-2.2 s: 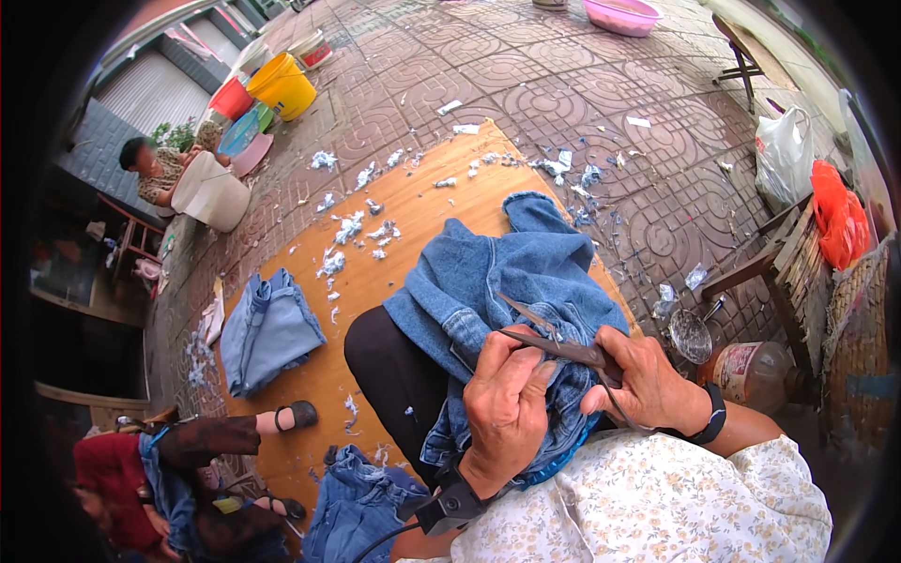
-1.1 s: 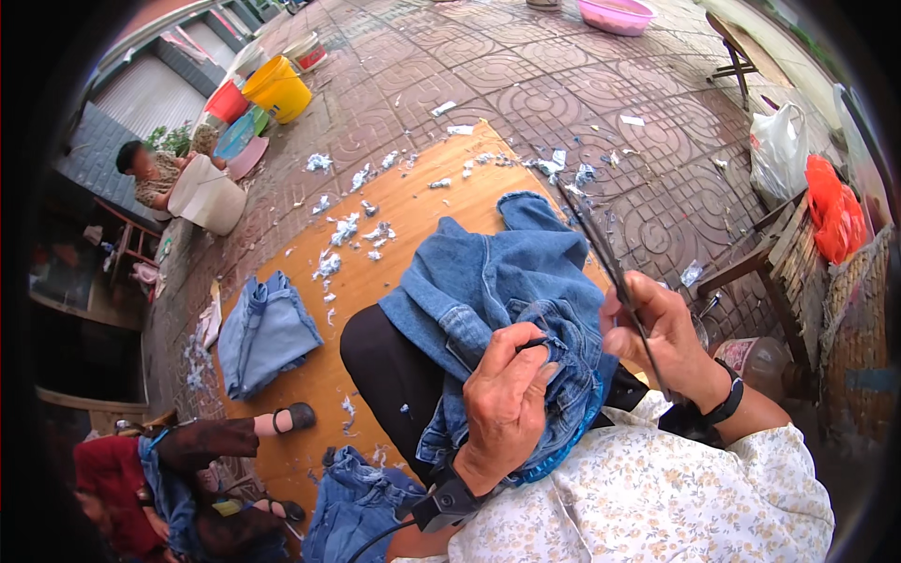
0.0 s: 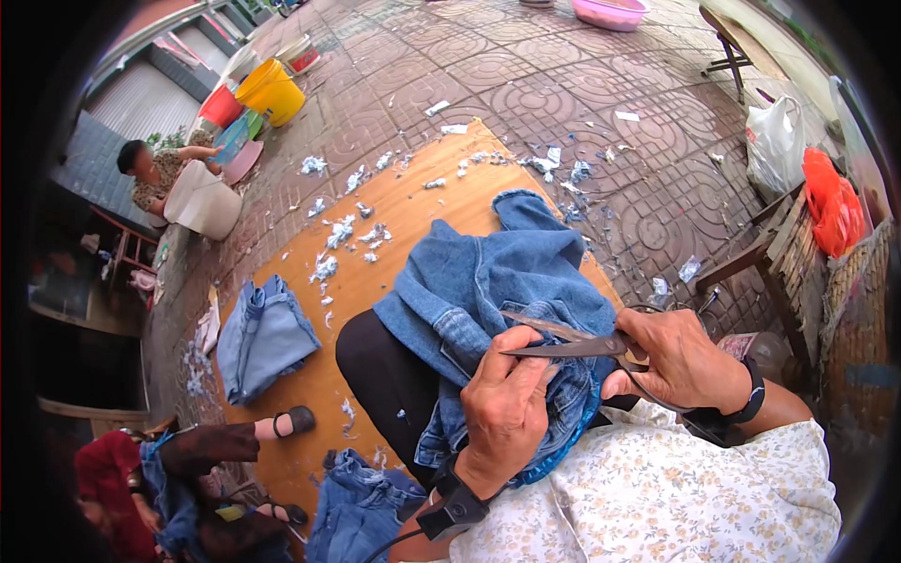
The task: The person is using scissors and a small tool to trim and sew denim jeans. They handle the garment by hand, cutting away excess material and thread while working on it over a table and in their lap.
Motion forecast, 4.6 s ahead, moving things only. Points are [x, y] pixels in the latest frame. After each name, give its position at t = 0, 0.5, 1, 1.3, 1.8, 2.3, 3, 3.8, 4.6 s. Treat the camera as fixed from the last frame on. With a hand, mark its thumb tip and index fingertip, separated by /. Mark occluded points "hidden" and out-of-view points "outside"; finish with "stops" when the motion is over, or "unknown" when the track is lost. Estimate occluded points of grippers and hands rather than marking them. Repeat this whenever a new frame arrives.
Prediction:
blue denim jeans: [504, 303] [508, 304] [506, 305] [503, 312] [484, 325] [492, 332] [480, 335] [491, 359] [496, 368]
large metal scissors: [591, 346] [602, 348] [663, 271] [646, 270] [546, 357] [566, 267] [572, 280] [591, 361] [577, 421]
left hand: [546, 367]/[549, 352] [551, 365]/[551, 351] [544, 372]/[541, 360] [510, 382]/[504, 370] [464, 380]/[473, 357] [502, 362]/[511, 357] [493, 375]/[483, 344] [471, 415]/[466, 420] [452, 421]/[457, 417]
right hand: [603, 400]/[645, 351] [611, 400]/[657, 360] [658, 315]/[661, 331] [654, 304]/[650, 330] [544, 422]/[568, 349] [534, 334]/[556, 316] [552, 378]/[574, 349] [635, 413]/[619, 400] [620, 458]/[628, 453]

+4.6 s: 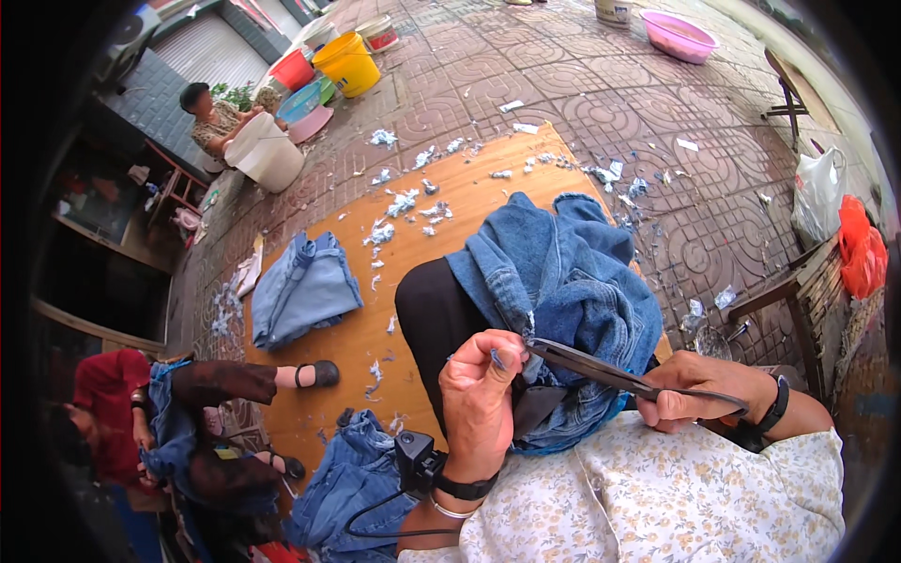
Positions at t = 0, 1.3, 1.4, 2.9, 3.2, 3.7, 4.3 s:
blue denim jeans: [560, 310] [561, 309] [560, 309] [515, 336] [501, 338] [514, 351] [560, 312]
large metal scissors: [619, 379] [622, 379] [622, 379] [651, 312] [640, 319] hidden hidden
small red thread snips: hidden hidden hidden [617, 312] [617, 312] [621, 307] [672, 247]
left hand: [513, 351]/[515, 354] [517, 347]/[525, 350] [518, 346]/[524, 350] [408, 416]/[408, 410] [391, 435]/[391, 429] [430, 453]/[431, 449] [452, 392]/[444, 380]
right hand: [659, 409]/[658, 425] [660, 394]/[674, 426] [659, 396]/[673, 425] [648, 320]/[660, 320] [637, 337]/[641, 338] [609, 314]/[618, 315] [674, 252]/[673, 248]

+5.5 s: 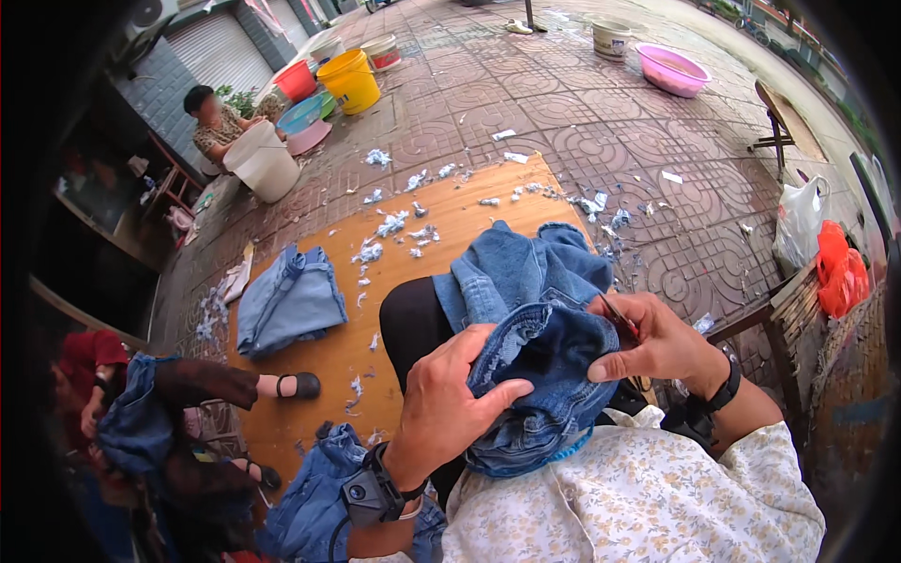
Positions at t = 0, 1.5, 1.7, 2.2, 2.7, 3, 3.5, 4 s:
blue denim jeans: [535, 338] [502, 346] [505, 348] [497, 329] [496, 345] [498, 340] [506, 330] [506, 319]
small red thread snips: [622, 318] [620, 377] [579, 405] [532, 359] [521, 314] [514, 246] [518, 251] [566, 348]
left hand: [503, 369]/[498, 340] [416, 408]/[417, 347] [439, 421]/[435, 379] [531, 431]/[535, 416] [509, 394]/[491, 377] [509, 396]/[489, 396] [487, 349]/[471, 314] [493, 355]/[470, 317]
right hand: [588, 380]/[589, 342] [587, 372]/[592, 342] [578, 397]/[562, 370] [533, 369]/[518, 342] [529, 321]/[517, 302] [499, 286]/[499, 285] [506, 283]/[496, 288] [539, 380]/[532, 352]

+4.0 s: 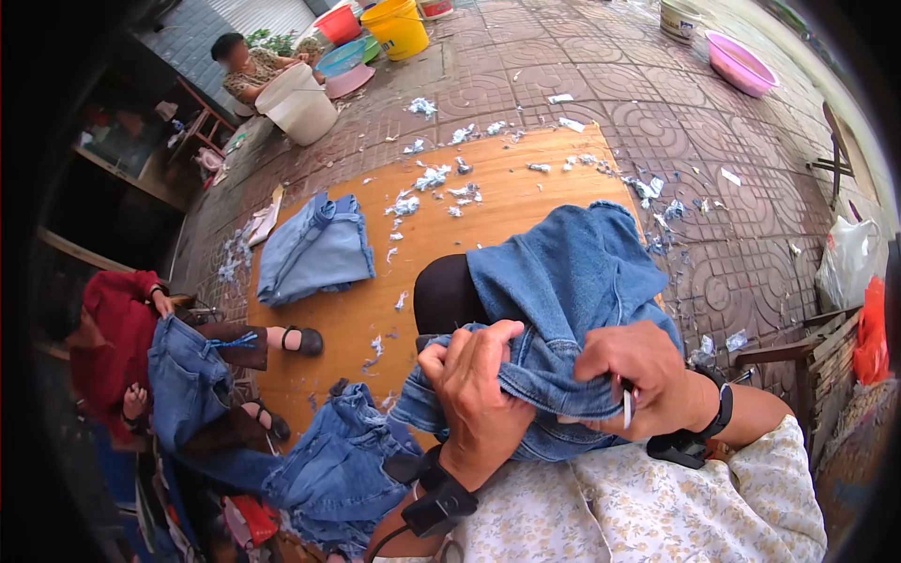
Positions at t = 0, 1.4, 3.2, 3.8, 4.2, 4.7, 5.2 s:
blue denim jeans: [556, 331] [574, 365] [542, 385] [511, 399] [526, 395] [511, 413] [525, 400]
small red thread snips: [625, 398] [623, 315] [593, 319] [569, 453] [545, 373] [539, 362] [548, 371]
left hand: [533, 366]/[515, 323] [542, 370]/[547, 350] [530, 451]/[551, 386] [462, 424]/[469, 387] [480, 429]/[485, 389] [544, 444]/[504, 392] [493, 381]/[489, 388]
right hand: [581, 410]/[583, 385] [588, 358]/[588, 347] [547, 350]/[566, 339] [519, 472]/[494, 432] [505, 429]/[528, 414] [484, 413]/[510, 385] [555, 382]/[561, 357]

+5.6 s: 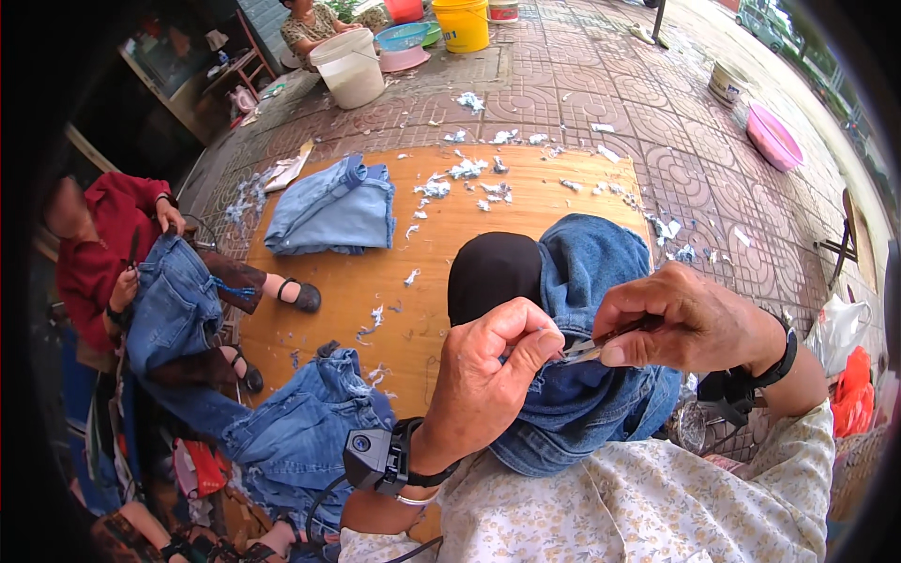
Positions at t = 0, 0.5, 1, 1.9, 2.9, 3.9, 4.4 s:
blue denim jeans: [584, 352] [572, 355] [566, 380] [575, 359] [564, 363] [553, 375] [551, 379]
small red thread snips: [598, 345] [600, 316] [528, 359] [572, 272] [573, 332] [552, 337] [537, 349]
left hand: [560, 331]/[549, 343] [485, 318]/[492, 339] [510, 389]/[486, 328] [543, 338]/[544, 335] [532, 330]/[537, 331] stops
right hand: [608, 360]/[616, 345] [603, 339]/[604, 326] [542, 374]/[537, 350] [577, 273]/[578, 283] [584, 348]/[598, 330] [560, 359]/[585, 330] [555, 360]/[577, 330]

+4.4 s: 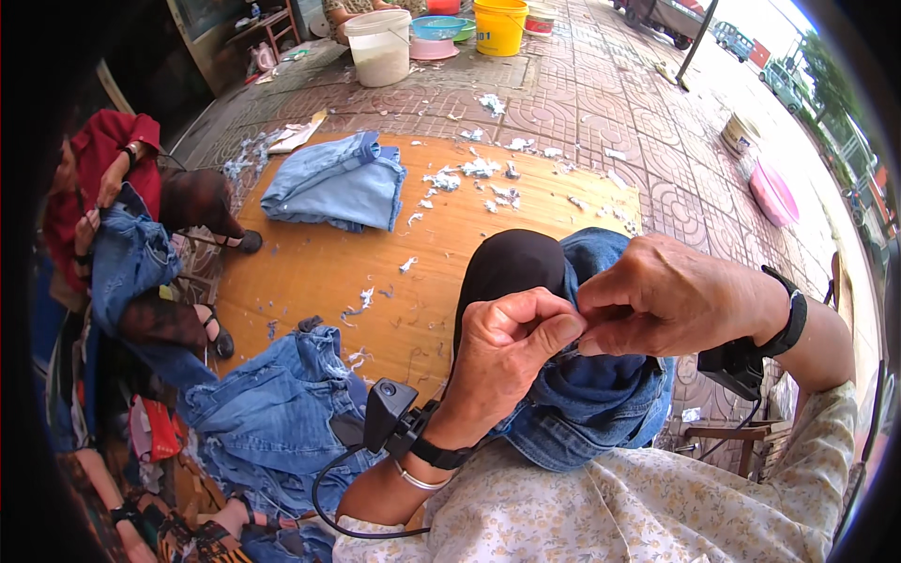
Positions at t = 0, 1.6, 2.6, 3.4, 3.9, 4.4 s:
blue denim jeans: [591, 373] [634, 351] [647, 359] [642, 368] [633, 365] [639, 359]
small red thread snips: [584, 342] [661, 352] [699, 339] [685, 357] [721, 338] [666, 336]
left hand: [580, 318]/[579, 325] [603, 392]/[613, 382] [641, 357]/[645, 349] [631, 369]/[636, 344] [616, 335]/[629, 328] [623, 349]/[601, 271]
right hand: [602, 354]/[623, 329] [648, 354]/[646, 353] [698, 341]/[672, 352] [656, 394]/[668, 355] [675, 381]/[680, 334] [638, 352]/[647, 341]

